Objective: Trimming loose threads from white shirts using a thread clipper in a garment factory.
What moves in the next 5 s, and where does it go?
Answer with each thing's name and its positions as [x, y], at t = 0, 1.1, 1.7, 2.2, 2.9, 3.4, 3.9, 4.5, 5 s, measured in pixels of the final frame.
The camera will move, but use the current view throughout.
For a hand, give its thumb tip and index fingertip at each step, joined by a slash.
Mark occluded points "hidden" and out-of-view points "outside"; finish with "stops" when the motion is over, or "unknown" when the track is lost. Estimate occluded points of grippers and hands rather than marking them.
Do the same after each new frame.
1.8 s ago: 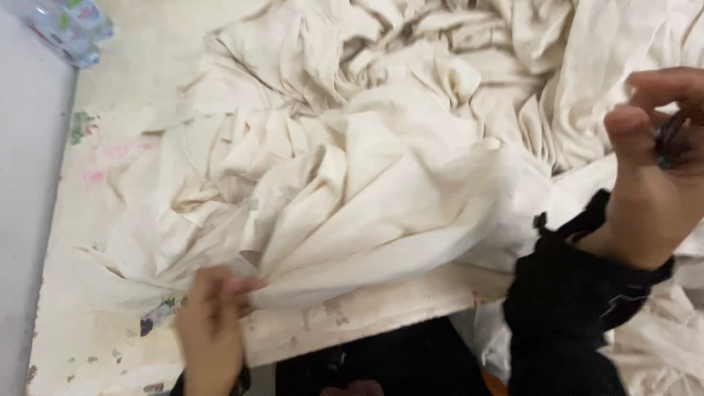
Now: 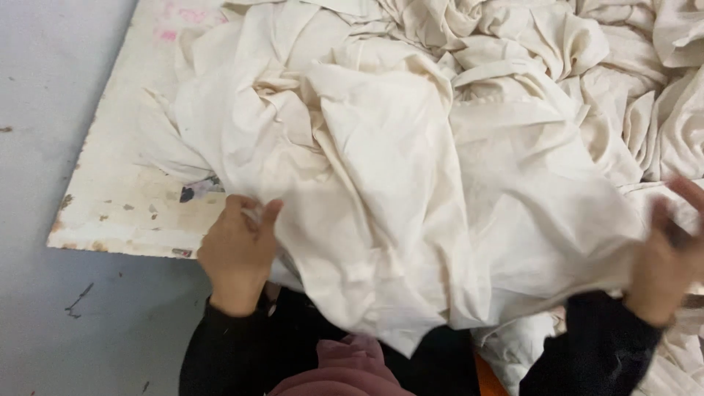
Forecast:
black and teal thread clipper: hidden [549, 115] outside [489, 220] [411, 262] [467, 151] [457, 153] [456, 157] [481, 151]
white button shirt: [412, 209] [337, 238] [485, 133] [470, 154] [430, 134] [427, 137] [402, 154] [404, 160] [430, 147]
left hand: [278, 204]/[254, 214] outside/[25, 132] outside [396, 150]/[390, 115] [303, 57]/[300, 72] [386, 169]/[377, 175] [371, 223]/[368, 206] [343, 208]/[342, 210] [426, 186]/[409, 211]

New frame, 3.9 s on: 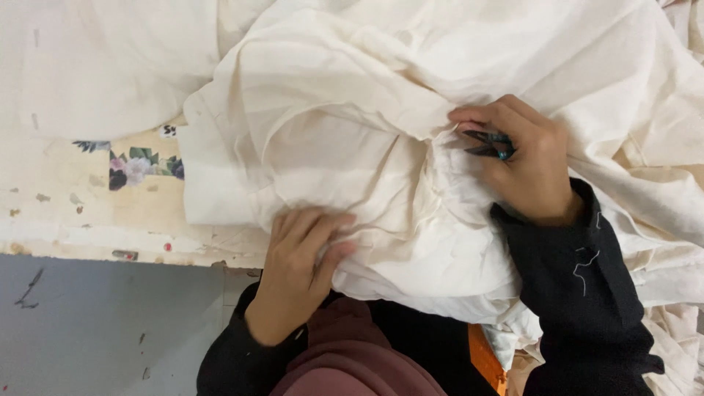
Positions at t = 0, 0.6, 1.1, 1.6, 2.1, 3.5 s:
black and teal thread clipper: [489, 144] [487, 151] [531, 155] [576, 181] [505, 350] [555, 310]
white button shirt: [407, 143] [410, 161] [452, 146] [456, 172] [475, 190] [434, 175]
left hand: [358, 248]/[355, 219] [316, 246]/[316, 236] [439, 210]/[412, 242] [414, 230]/[414, 255] [431, 275]/[453, 276] [443, 326]/[459, 305]
right hand: [477, 146]/[454, 118] [476, 144]/[452, 126] [486, 128]/[483, 124] [527, 152]/[515, 143] [444, 308]/[451, 290] [513, 314]/[543, 287]

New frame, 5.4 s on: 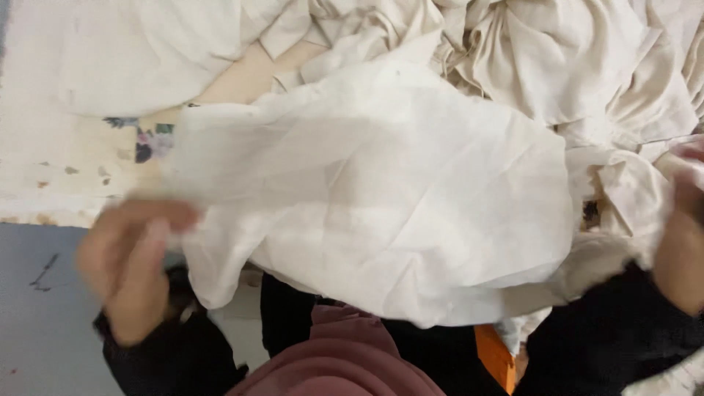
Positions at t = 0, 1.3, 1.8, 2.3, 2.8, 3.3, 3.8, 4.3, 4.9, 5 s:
black and teal thread clipper: hidden [669, 87] outside outside [578, 138] [492, 253] [639, 231] [489, 261] [478, 260] [478, 262]
white button shirt: hidden [406, 218] [437, 209] [435, 219] [416, 249] [381, 273] [408, 311] [408, 333] [416, 346] [419, 354]
left hand: [170, 224]/[194, 217] [232, 191]/[255, 178] [219, 245]/[198, 230] [188, 105]/[147, 76] [405, 164]/[377, 197] [408, 168]/[395, 206] [409, 212]/[455, 206] [436, 263]/[375, 281] [440, 282]/[397, 288] [450, 291]/[407, 290]

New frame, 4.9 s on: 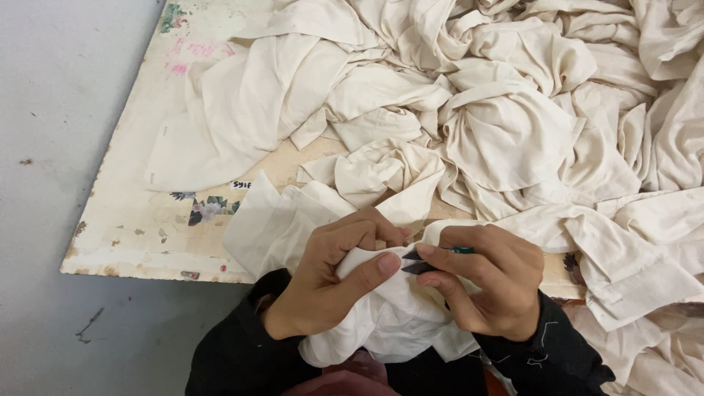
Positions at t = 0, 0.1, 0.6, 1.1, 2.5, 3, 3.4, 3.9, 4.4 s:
black and teal thread clipper: [431, 260] [432, 261] [508, 283] [539, 313] [502, 268] [523, 299] [530, 235] [544, 232] [579, 212]
white button shirt: [385, 303] [386, 305] [409, 294] [421, 292] [445, 300] [448, 298] [424, 277] [408, 268] [418, 249]
left hand: [395, 256]/[374, 270] [399, 258]/[379, 270] [419, 271]/[399, 266] [409, 272]/[385, 296] [430, 271]/[416, 296] [419, 261]/[414, 291] [408, 206]/[393, 225] [352, 158]/[339, 175] [364, 173]/[362, 199]
right hand: [423, 276]/[424, 249] [422, 271]/[424, 253] [471, 260]/[468, 256] [501, 265]/[518, 283] [482, 285]/[500, 258] [502, 308]/[517, 273] [487, 237]/[487, 250] [492, 245]/[489, 236] [557, 169]/[561, 179]

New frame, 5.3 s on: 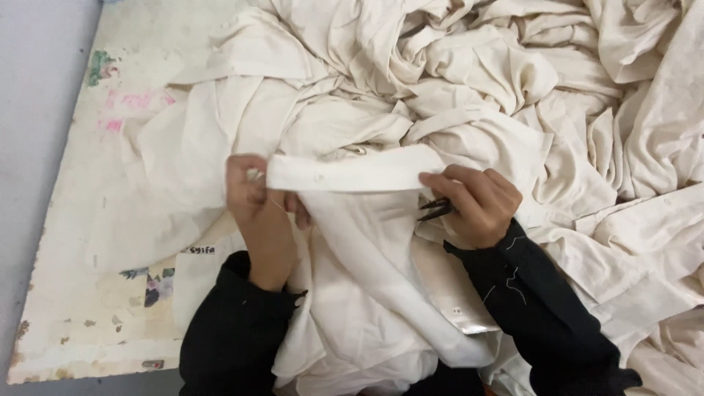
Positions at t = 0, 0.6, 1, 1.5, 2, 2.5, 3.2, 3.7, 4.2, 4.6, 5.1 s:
black and teal thread clipper: [438, 208] [422, 272] [460, 199] [425, 212] [449, 215] [432, 200] [435, 216] [490, 188] [477, 179] [394, 212] [395, 220]
white button shirt: [368, 275] [367, 290] [371, 286] [370, 287] [378, 293] [382, 298] [381, 307] [385, 293] [375, 288] [368, 298] [369, 298]
left hand: [286, 175]/[267, 170] [365, 192]/[382, 197] [344, 193]/[360, 178] [345, 196]/[351, 172] [355, 206]/[368, 213] [385, 208]/[381, 205] [388, 222]/[392, 213] [361, 240]/[351, 230] [295, 181]/[311, 165] [336, 208]/[354, 187] [345, 215]/[363, 197]
right hand: [425, 173]/[425, 179] [412, 245]/[409, 239] [438, 199]/[432, 180] [402, 213]/[411, 203] [409, 209]/[405, 207] [418, 208]/[433, 173] [409, 217]/[421, 191] [453, 176]/[457, 180] [437, 168]/[438, 155] [382, 216]/[391, 195] [382, 226]/[376, 217]

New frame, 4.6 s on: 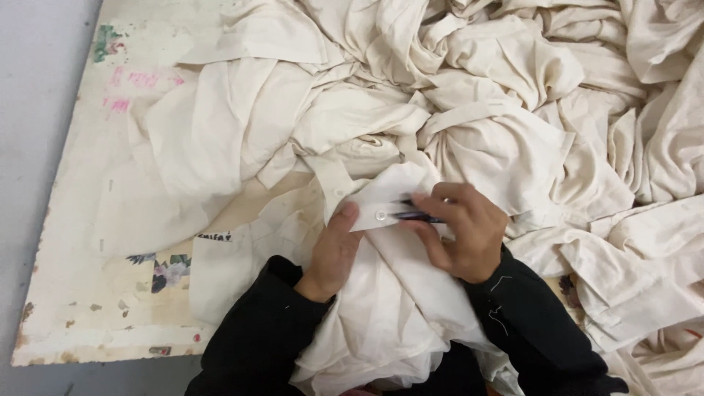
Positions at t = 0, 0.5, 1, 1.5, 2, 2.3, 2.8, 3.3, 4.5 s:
black and teal thread clipper: [420, 212] [420, 220] [448, 248] [480, 195] [482, 191] [465, 170] [485, 175] [392, 183] [485, 123]
white button shirt: [385, 297] [384, 296] [390, 304] [391, 307] [394, 313] [387, 281] [399, 285] [372, 276] [417, 247]
left hand: [355, 204]/[374, 183] [362, 211]/[381, 193] [336, 173]/[343, 173] [328, 168]/[336, 170] [350, 181]/[348, 176] [341, 179]/[338, 179] [352, 186]/[344, 177] [352, 195]/[353, 189] [401, 122]/[401, 120]
right hand: [407, 215]/[418, 194] [406, 225]/[401, 216] [437, 210]/[425, 209] [464, 177]/[464, 175] [475, 172]/[481, 175] [448, 180]/[455, 163] [446, 188]/[481, 137] [386, 190]/[390, 175] [456, 129]/[471, 101]

